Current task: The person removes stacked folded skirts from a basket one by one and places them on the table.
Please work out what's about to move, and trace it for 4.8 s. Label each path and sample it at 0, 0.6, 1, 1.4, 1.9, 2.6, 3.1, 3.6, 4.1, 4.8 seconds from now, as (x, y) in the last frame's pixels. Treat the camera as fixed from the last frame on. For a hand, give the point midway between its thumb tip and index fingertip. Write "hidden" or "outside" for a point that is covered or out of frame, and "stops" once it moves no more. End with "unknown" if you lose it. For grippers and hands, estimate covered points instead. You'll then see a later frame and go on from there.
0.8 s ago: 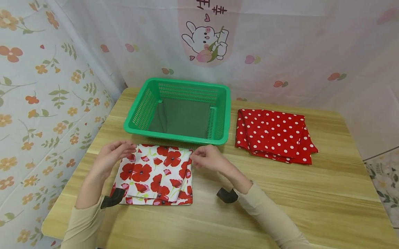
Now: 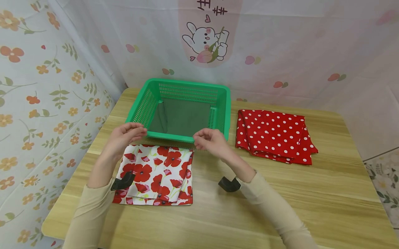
left hand: (145, 128) (148, 117) (152, 109) (155, 103) (160, 96) (160, 93) (157, 96) (161, 102) (161, 105) (161, 110)
right hand: (196, 139) (192, 127) (192, 120) (194, 115) (194, 104) (203, 95) (208, 100) (209, 105) (207, 109) (204, 115)

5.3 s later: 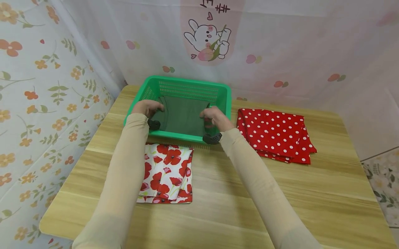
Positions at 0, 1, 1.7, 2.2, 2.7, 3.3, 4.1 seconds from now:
folded dark green skirt: (182, 116) (181, 109) (182, 107) (185, 107) (188, 109) (191, 110) (207, 118)
left hand: (160, 109) (159, 100) (157, 94) (159, 93) (159, 95) (161, 99) (171, 108)
right hand: (203, 116) (209, 106) (210, 101) (213, 102) (215, 104) (221, 107) (237, 113)

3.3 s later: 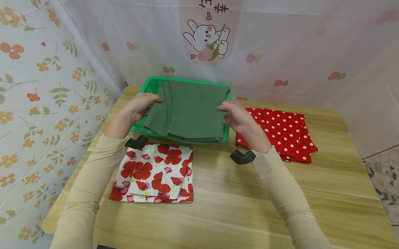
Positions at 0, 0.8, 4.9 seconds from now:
folded dark green skirt: (190, 110) (205, 117) hidden
left hand: (161, 99) (171, 108) unknown
right hand: (220, 106) (236, 112) unknown

